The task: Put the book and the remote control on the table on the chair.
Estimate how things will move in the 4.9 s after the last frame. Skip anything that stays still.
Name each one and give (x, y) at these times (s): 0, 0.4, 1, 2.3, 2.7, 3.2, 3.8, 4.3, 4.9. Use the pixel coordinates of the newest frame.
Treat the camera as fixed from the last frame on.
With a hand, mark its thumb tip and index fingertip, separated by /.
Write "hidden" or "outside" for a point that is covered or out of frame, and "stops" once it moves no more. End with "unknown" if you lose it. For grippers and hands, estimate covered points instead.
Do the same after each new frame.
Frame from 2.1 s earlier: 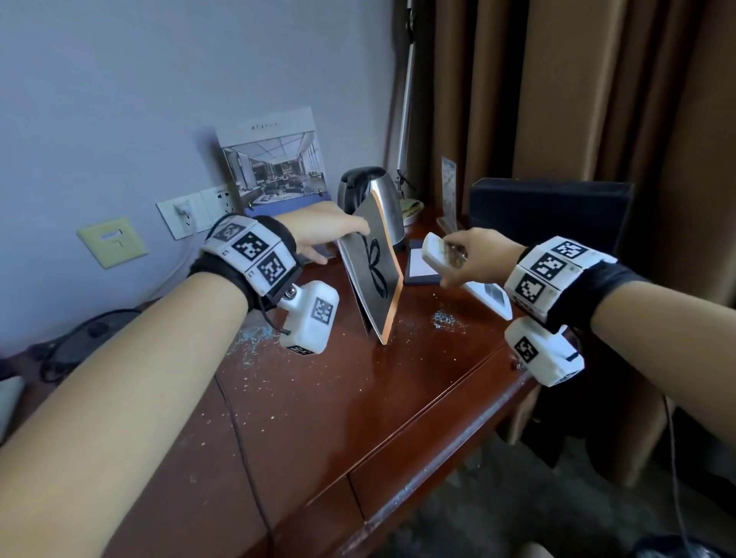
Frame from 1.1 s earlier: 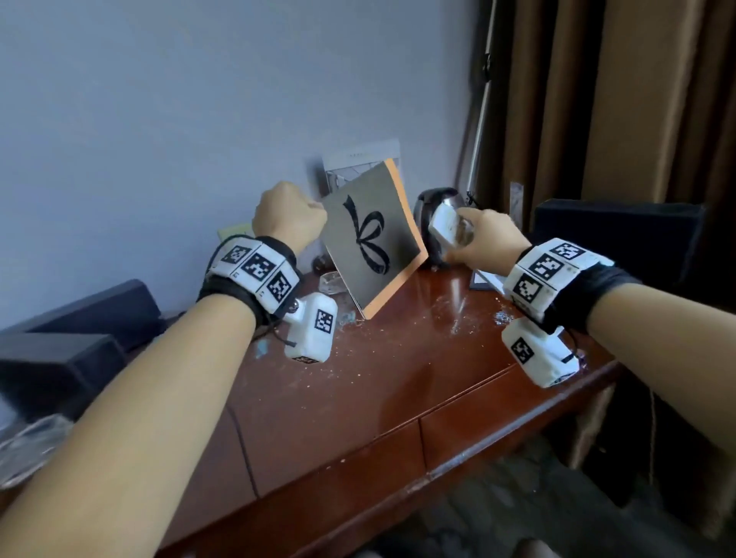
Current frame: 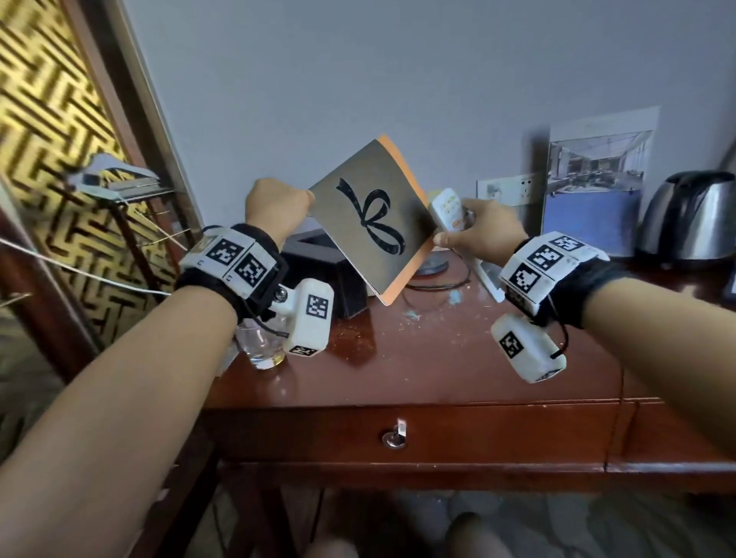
grey book with orange edge and bow design: (374, 219) (285, 246) (120, 292) outside (107, 554) (140, 519) (157, 516) (155, 506) (155, 506)
white remote control: (466, 242) (357, 266) (148, 320) (127, 477) (154, 489) (144, 538) (152, 543) (145, 537) (145, 537)
left hand: (308, 202)/(303, 205) (200, 239)/(195, 240) outside outside outside (29, 541)/(29, 552) (69, 546)/(52, 542) (37, 505)/(44, 499) (61, 414)/(71, 416)
right hand: (434, 236)/(447, 223) (329, 265)/(348, 252) (156, 350)/(151, 297) (137, 491)/(121, 474) (158, 504)/(133, 493) (145, 548)/outside (137, 511)/(147, 515) (117, 498)/(132, 502) (123, 406)/(129, 416)

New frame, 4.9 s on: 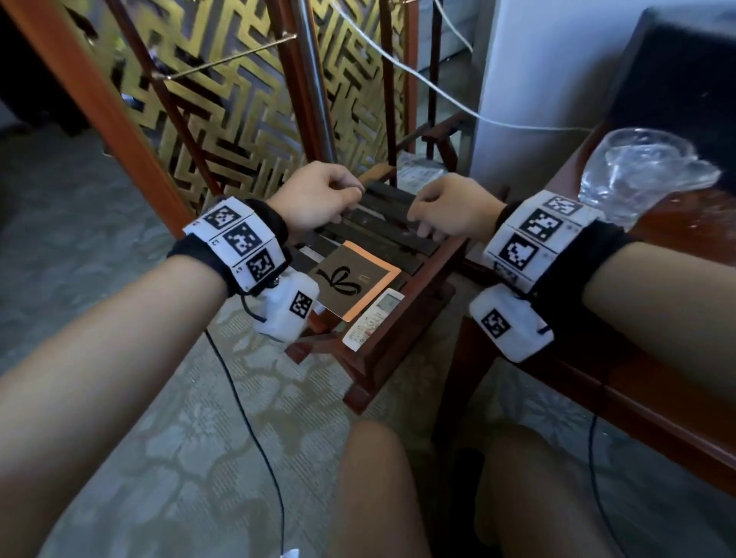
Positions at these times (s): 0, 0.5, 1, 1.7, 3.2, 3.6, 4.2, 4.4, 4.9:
plain dark box: (684, 92) (684, 92) (693, 114) (701, 116) (401, 126) (366, 198) (333, 254) (330, 250) (339, 254)
clear drinking glass: (627, 178) (627, 178) (627, 178) (632, 190) (266, 200) (227, 245) (228, 249) (237, 254) (245, 251)
left hand: (357, 185)/(363, 191) (529, 153)/(523, 146) (711, 152)/(637, 103) (691, 188)/(636, 135) (294, 174)/(250, 161) (249, 227)/(214, 218) (245, 237)/(213, 232) (251, 244)/(223, 238) (259, 245)/(235, 233)
right hand: (412, 204)/(410, 217) (617, 151)/(605, 165) outside outside (425, 89)/(455, 104) (375, 167)/(400, 207) (369, 232)/(373, 254) (348, 225)/(358, 249) (354, 242)/(361, 254)

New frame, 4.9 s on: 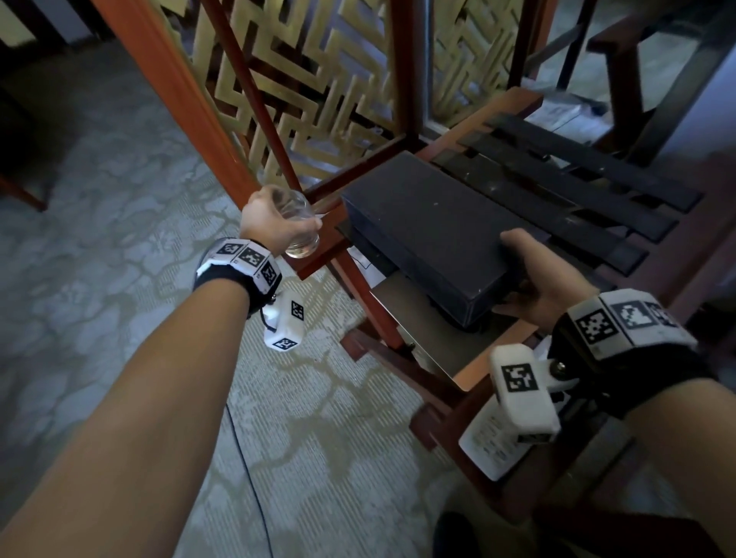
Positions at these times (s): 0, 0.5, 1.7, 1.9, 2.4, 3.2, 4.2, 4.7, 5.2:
plain dark box: (437, 236) (439, 238) (455, 265) stops
right hand: (491, 236)/(492, 252) (478, 262)/(493, 267) outside unknown

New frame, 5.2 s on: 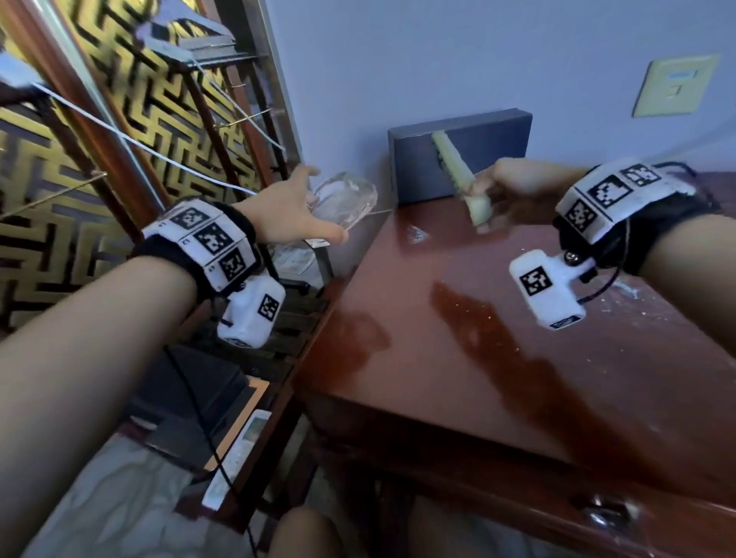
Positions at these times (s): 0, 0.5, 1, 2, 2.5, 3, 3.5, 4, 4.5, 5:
glass ashtray: (342, 200) (211, 225) (129, 281) (190, 352) (201, 354) (189, 358) (256, 332) (268, 350) (263, 356) (262, 358)
beige-grey remote control: (461, 176) (299, 214) (199, 280) (266, 358) (276, 364) (270, 373) (273, 371) (277, 371) (280, 372) (272, 383)
left hand: (354, 242)/(318, 173) (225, 254)/(180, 196) (139, 306)/(88, 260) (192, 382)/(173, 333) (201, 384)/(187, 334) (187, 392)/(178, 337) (255, 356)/(245, 315) (245, 364)/(283, 325) (267, 359)/(280, 333) (233, 325)/(243, 318)
right hand: (470, 199)/(463, 201) (306, 216)/(299, 221) (197, 277)/(212, 273) (264, 363)/(270, 361) (272, 372)/(285, 366) (266, 379)/(273, 375) (271, 372)/(288, 356) (274, 365)/(294, 348) (275, 368)/(290, 355) (243, 350)/(260, 342)

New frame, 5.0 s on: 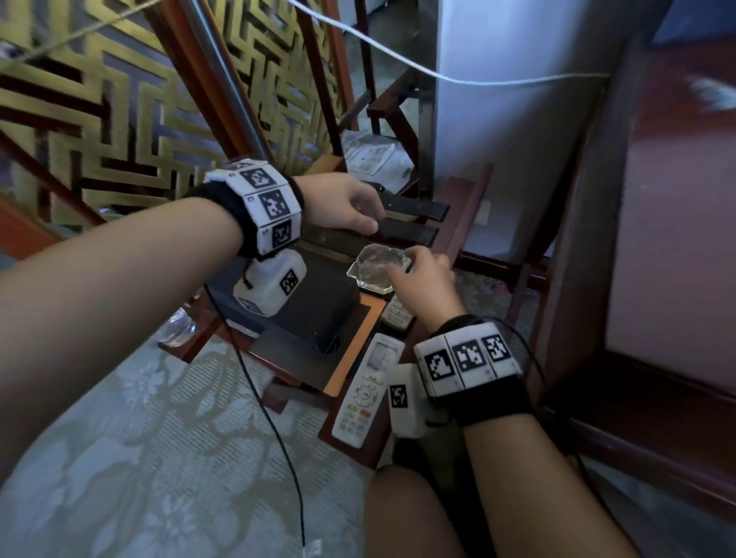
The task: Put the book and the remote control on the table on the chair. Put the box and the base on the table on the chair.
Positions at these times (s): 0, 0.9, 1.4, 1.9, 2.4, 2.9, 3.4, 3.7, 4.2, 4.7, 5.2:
dark tissue box with oval slot: (697, 21) (697, 21) (697, 21) (697, 21) (697, 21) (697, 21) (697, 21) outside outside outside outside
left hand: (379, 224)/(384, 216) outside/(687, 15) unknown
right hand: (389, 261)/(402, 252) outside/(724, 75) unknown

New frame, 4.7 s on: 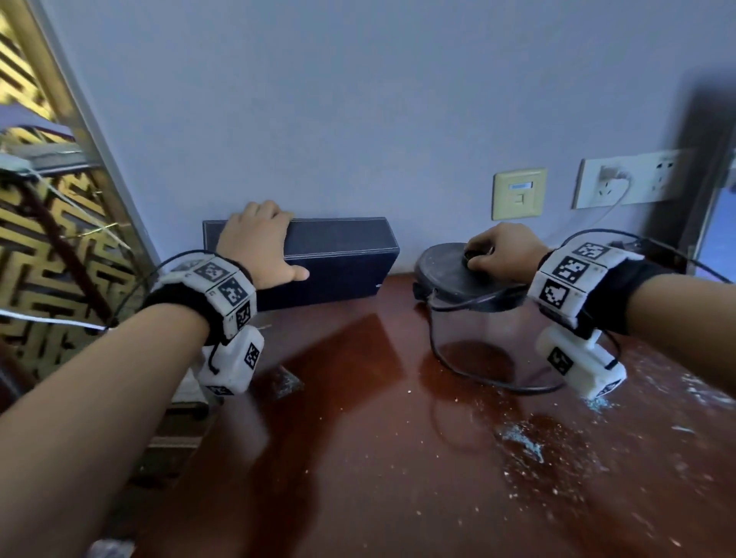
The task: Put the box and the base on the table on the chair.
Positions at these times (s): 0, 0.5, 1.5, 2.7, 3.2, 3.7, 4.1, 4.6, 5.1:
dark tissue box with oval slot: (302, 262) (119, 212) outside hidden outside outside outside outside outside
round black kettle base with cord: (469, 274) (390, 186) (32, 261) (81, 425) (56, 490) outside stops
left hand: (310, 269)/(291, 214) (135, 220)/(67, 137) outside unknown
right hand: (471, 258)/(463, 251) (395, 162)/(387, 158) (122, 227)/(120, 222) (118, 400)/(145, 382) unknown

